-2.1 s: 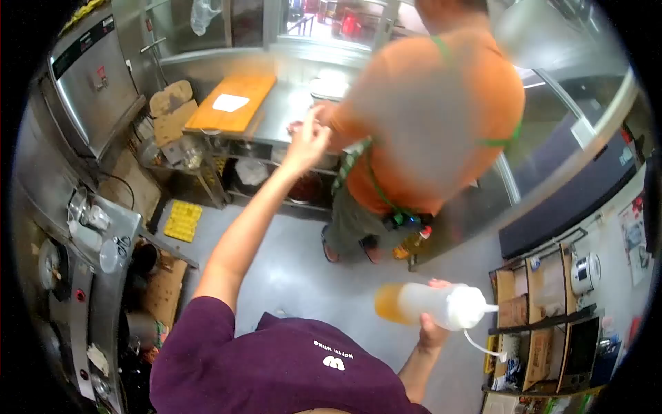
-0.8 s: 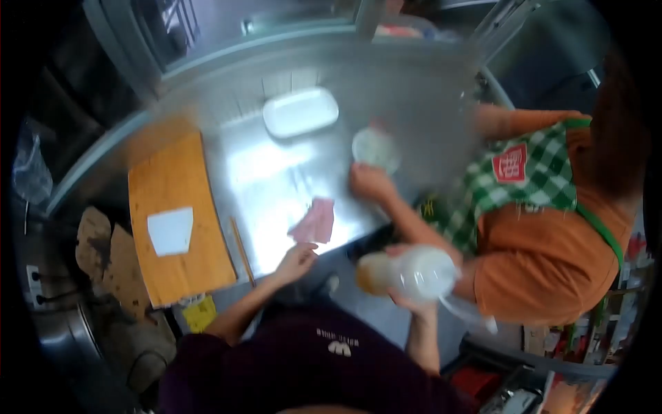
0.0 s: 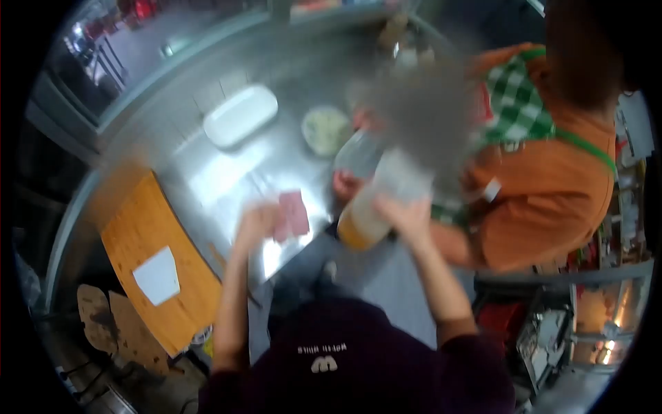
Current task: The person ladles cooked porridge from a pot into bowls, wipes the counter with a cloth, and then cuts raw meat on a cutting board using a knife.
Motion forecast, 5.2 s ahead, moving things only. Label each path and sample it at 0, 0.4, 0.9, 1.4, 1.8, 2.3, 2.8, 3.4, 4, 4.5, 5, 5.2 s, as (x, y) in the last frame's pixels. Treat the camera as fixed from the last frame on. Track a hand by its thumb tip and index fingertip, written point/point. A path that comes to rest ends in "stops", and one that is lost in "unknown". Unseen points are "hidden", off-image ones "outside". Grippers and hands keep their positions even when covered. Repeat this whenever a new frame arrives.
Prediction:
squeeze bottle of yellow oil: (381, 202) (399, 208) (393, 191) (387, 177) (383, 167) (399, 135) (401, 136) (361, 199) (243, 184) (231, 173) stops
left hand: (280, 215)/(285, 220) (272, 247)/(272, 239) (209, 268)/(208, 262) (220, 253)/(220, 247) (226, 230)/(225, 223) (230, 220)/(230, 213) (218, 222)/(217, 216) (254, 257)/(255, 249) (262, 379)/(256, 376) outside outside outside
right hand: (373, 202)/(377, 182) (381, 186)/(392, 163) (376, 151)/(380, 137) (372, 153)/(376, 142) (372, 156)/(378, 144) (385, 131)/(390, 122) (394, 128)/(396, 118) (352, 190)/(372, 176) (216, 181)/(226, 153) (271, 387)/(256, 388) outside outside

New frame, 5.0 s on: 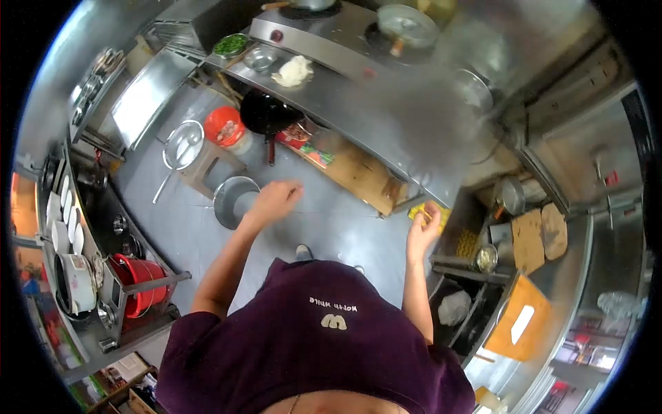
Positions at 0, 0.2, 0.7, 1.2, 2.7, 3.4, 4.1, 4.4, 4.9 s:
small steel bowl: (261, 58) (261, 58) (262, 56) (251, 76) (399, 293) (398, 318) (409, 336) stops
left hand: (301, 191)/(300, 189) (285, 120)/(284, 122) (273, 40)/(271, 45) (243, 64)/(241, 61) (414, 293)/(416, 291) (406, 316)/(408, 312) (415, 332)/(416, 331) stops
right hand: (421, 214)/(428, 205) (389, 175)/(392, 166) (353, 99)/(352, 99) (343, 114)/(343, 118) (398, 356)/(398, 358) (406, 351)/(412, 351) (416, 341)/(419, 338) (421, 344)/(424, 340) (425, 356)/(426, 352)

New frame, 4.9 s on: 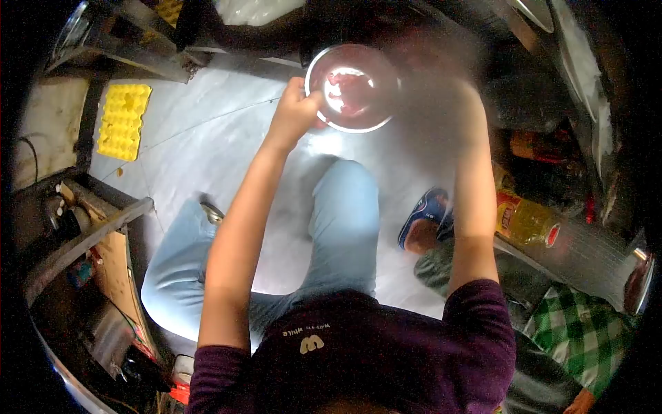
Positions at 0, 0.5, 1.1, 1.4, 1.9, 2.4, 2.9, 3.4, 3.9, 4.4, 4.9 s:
small steel bowl: (351, 88) (291, 121) (280, 127) (297, 110) (319, 94) (284, 125) (280, 136) (276, 142) (299, 134) (312, 123) (336, 108)
raw red meat pieces: (349, 91) (294, 124) (287, 128) (300, 113) (317, 100) (282, 131) (278, 141) (274, 147) (297, 139) (309, 128) (331, 113)
left hand: (320, 95)/(318, 86) (257, 141)/(258, 130) (250, 151)/(252, 135) (264, 127)/(260, 112) (284, 109)/(282, 98) (254, 144)/(254, 132) (250, 156)/(250, 142) (247, 161)/(246, 147) (265, 148)/(267, 138) (280, 138)/(281, 125) (300, 118)/(296, 109)
right hand: (427, 40)/(408, 37) (398, 63)/(402, 49) (391, 50)/(396, 41) (423, 16)/(409, 12) (385, 40)/(382, 38) (427, 75)/(429, 71) (397, 71)/(394, 61) (392, 63)/(388, 53) (390, 70)/(388, 59) (397, 74)/(388, 72) (360, 88)/(350, 77)

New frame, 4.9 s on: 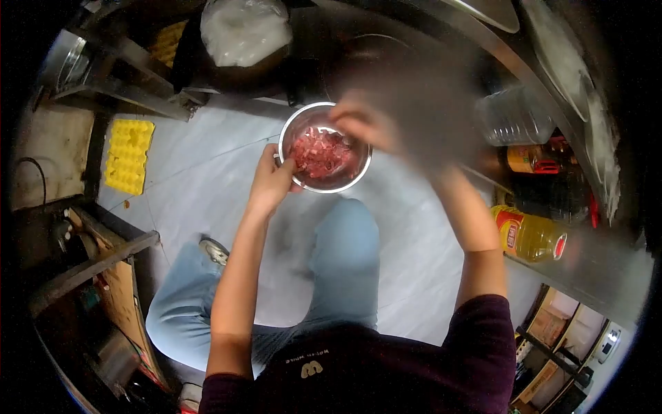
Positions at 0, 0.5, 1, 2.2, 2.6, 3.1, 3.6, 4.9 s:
small steel bowl: (325, 147) (319, 150) (321, 151) (335, 134) (303, 150) (278, 172) (295, 133) hidden
raw red meat pieces: (321, 152) (316, 155) (317, 156) (330, 140) (301, 156) (277, 176) (286, 141) hidden
left hand: (291, 159)/(287, 150) (288, 166)/(288, 157) (289, 167)/(289, 156) (299, 148)/(300, 136) (270, 170)/(271, 157) (249, 192)/(248, 179) (267, 144)/(266, 141) unknown
right hand: (343, 127)/(332, 116) (406, 104)/(408, 95) (415, 111)/(417, 107) (414, 89)/(409, 82) (403, 102)/(405, 88) (392, 87)/(395, 80) (306, 147)/(294, 129) unknown

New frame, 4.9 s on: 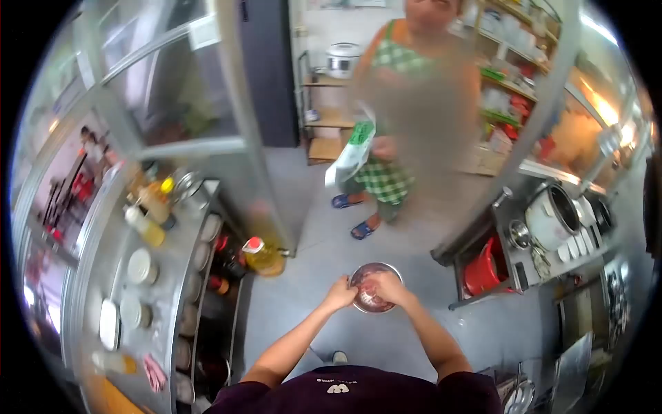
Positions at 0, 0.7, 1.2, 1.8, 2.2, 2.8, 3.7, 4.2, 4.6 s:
small steel bowl: (375, 288) (474, 190) (486, 148) (488, 120) (521, 136) (560, 147) (589, 164) (604, 176) (609, 179)
raw red meat pieces: (373, 293) (469, 193) (482, 153) (487, 124) (516, 138) (557, 148) (587, 166) (602, 177) (604, 182)
left hand: (354, 288)/(351, 284) (460, 185)/(458, 183) (474, 144)/(471, 144) (479, 118)/(479, 119) (515, 132)/(515, 134) (556, 144)/(556, 146) (587, 161)/(587, 163) (602, 173)/(602, 175) (608, 177)/(608, 178)
right hand: (373, 289)/(365, 280) (470, 203)/(471, 188) (491, 146)/(488, 143) (490, 123)/(491, 122) (518, 139)/(518, 138) (556, 144)/(556, 146) (617, 168)/(617, 168) (609, 177)/(609, 178) (607, 177)/(607, 178)

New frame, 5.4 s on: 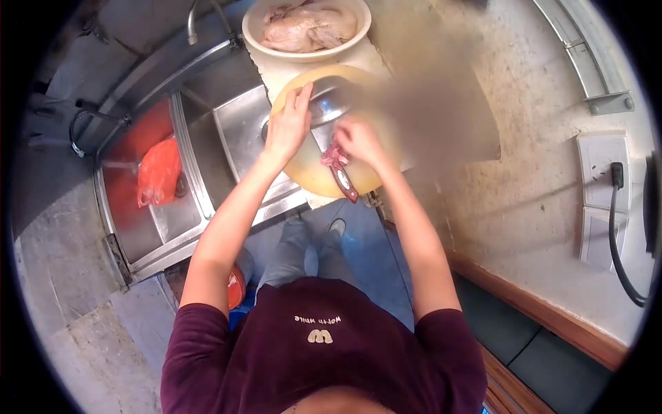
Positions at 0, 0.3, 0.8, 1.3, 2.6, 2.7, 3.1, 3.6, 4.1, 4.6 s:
small steel bowl: (331, 101) (357, 80) (365, 82) stops
raw red meat pieces: (334, 153) (342, 146) (349, 140) (325, 161) (335, 150) (335, 152) (340, 153) (339, 150) (338, 151) (333, 151)
cleaver with reddish handle: (332, 153) (332, 153) (316, 124) (337, 128) (365, 138) (376, 141) (363, 142) (353, 143) (332, 129) (344, 170)
left hand: (306, 115)/(309, 87) (331, 85)/(328, 68) (342, 150)/(346, 132) (302, 142)/(294, 132) (337, 137)/(334, 130) (347, 124)/(343, 119) (346, 141)/(345, 133) (338, 145)/(336, 138) (334, 149)/(335, 145) (330, 168)/(327, 158)
right hand: (333, 136)/(334, 137) (352, 142)/(354, 140) (325, 180)/(333, 170) (346, 166)/(345, 155) (377, 166)/(384, 171) (387, 168)/(394, 173) (378, 169)/(385, 174) (368, 166)/(374, 169) (351, 154)/(355, 154) (361, 196)/(369, 198)

